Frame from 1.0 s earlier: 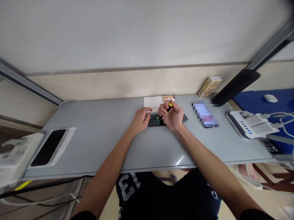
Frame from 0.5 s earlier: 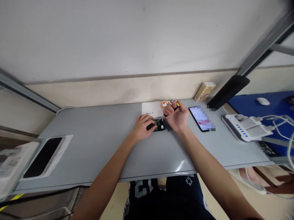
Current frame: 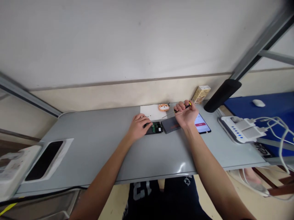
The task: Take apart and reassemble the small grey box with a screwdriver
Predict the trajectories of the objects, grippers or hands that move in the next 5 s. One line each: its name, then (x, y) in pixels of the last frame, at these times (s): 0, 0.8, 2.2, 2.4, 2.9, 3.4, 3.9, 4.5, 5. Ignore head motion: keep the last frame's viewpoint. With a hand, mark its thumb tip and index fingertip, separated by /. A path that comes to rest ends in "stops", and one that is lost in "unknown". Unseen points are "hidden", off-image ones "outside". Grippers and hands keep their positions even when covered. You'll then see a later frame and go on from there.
black and yellow screwdriver: (183, 109) (187, 106) (167, 118) (165, 118) (168, 113) (169, 114) (170, 114) (170, 115) (168, 116)
green circuit board: (156, 128) (156, 129) (162, 141) stops
grey box base shell: (153, 129) (153, 129) (150, 128) (148, 128) stops
left hand: (152, 122)/(152, 123) (159, 131)/(161, 122) (155, 131)/(157, 127) (142, 121)/(145, 121) stops
right hand: (189, 99)/(187, 106) (192, 98)/(186, 106) (165, 120)/(163, 120) (162, 119)/(162, 119) (166, 114)/(165, 113) (167, 114)/(166, 112) (168, 114)/(167, 112) (168, 114)/(167, 113) (166, 115)/(165, 114)

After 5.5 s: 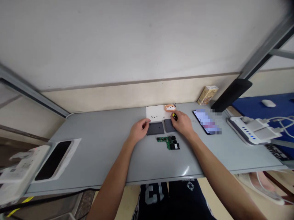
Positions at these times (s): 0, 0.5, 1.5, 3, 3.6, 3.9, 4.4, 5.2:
black and yellow screwdriver: (175, 116) (175, 116) (175, 116) (175, 116) (185, 136) (182, 144) (167, 118) (167, 128)
green circuit board: (170, 142) (170, 142) (170, 142) (170, 142) (170, 142) (170, 142) (158, 117) (158, 127)
left hand: (148, 123)/(151, 122) (148, 123)/(151, 122) (148, 123)/(150, 121) (145, 122)/(148, 121) (140, 125)/(140, 129) (140, 124)/(144, 125) (143, 127)/(146, 126) (145, 127)/(147, 126)
right hand: (172, 116)/(172, 115) (173, 116)/(172, 116) (173, 116)/(172, 115) (173, 117)/(172, 116) (178, 138)/(176, 137) (173, 152)/(172, 141) (161, 126)/(160, 120) (161, 132)/(160, 127)

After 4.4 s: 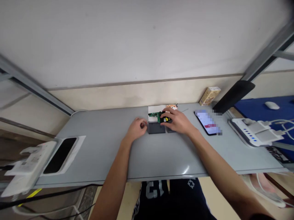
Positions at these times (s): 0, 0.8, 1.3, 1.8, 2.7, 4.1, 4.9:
black and yellow screwdriver: (169, 118) (168, 127) (167, 128) (184, 116) (182, 113) (179, 116) (180, 116)
green circuit board: (160, 117) (160, 127) (160, 128) stops
left hand: (145, 126)/(148, 125) (147, 127)/(149, 125) (147, 126)/(149, 126) (165, 132)/(165, 119) (164, 133)/(163, 119) (160, 124)/(160, 125) (161, 124)/(160, 125)
right hand: (163, 125)/(162, 120) (162, 131)/(161, 126) (162, 133)/(161, 126) (192, 108)/(185, 111) (188, 106)/(182, 112) (183, 108)/(179, 114) (186, 109)/(181, 114)

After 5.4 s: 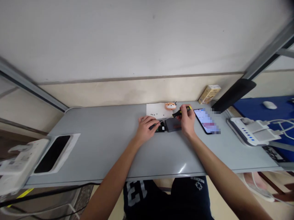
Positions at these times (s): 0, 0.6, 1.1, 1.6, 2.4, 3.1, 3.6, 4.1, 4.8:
black and yellow screwdriver: (179, 113) (176, 115) (177, 115) (176, 115) (169, 111) stops
left hand: (159, 123)/(159, 124) (161, 131)/(161, 118) stops
right hand: (183, 105)/(181, 109) (174, 111)/(175, 112) (171, 112)/(173, 114) (171, 113)/(173, 114) (162, 111)/(167, 113) (172, 103)/(167, 106) (176, 100)/(171, 104) (178, 100)/(172, 107) (178, 100)/(171, 104)

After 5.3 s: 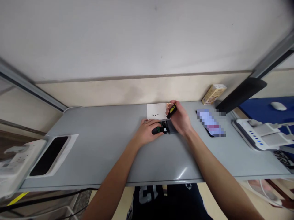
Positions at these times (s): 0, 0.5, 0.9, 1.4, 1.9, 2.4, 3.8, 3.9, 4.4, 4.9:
black and yellow screwdriver: (171, 111) (174, 111) (179, 111) (179, 111) (179, 111) (179, 112) (172, 114) (175, 113) (173, 113) (172, 112)
right hand: (179, 101)/(173, 105) (182, 100)/(173, 105) (182, 101)/(177, 109) (178, 102)/(176, 109) (176, 103)/(177, 109) (176, 104)/(176, 110) (177, 103)/(175, 108) (175, 105)/(176, 110) (173, 105)/(176, 109) (177, 104)/(177, 107)

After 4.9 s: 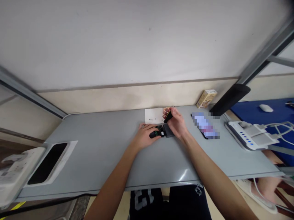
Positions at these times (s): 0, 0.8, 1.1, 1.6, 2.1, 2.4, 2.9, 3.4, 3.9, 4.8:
black and yellow screwdriver: (168, 117) (171, 117) (171, 118) (173, 117) (173, 118) (168, 117) (168, 117) (167, 118) (169, 117) (179, 112)
left hand: (160, 136)/(159, 132) (161, 136)/(160, 132) (160, 136)/(160, 132) (160, 136)/(160, 133) (160, 137)/(160, 133) (160, 136)/(160, 132) (160, 136)/(160, 132) (160, 136)/(160, 132) (160, 136)/(160, 132) (153, 128)/(156, 127)
right hand: (172, 109)/(173, 112) (175, 107)/(169, 111) (170, 110)/(172, 114) (172, 109)/(170, 115) (171, 109)/(173, 113) (173, 108)/(170, 111) (173, 108)/(170, 112) (171, 110)/(171, 112) (175, 108)/(170, 111) (183, 105)/(180, 110)

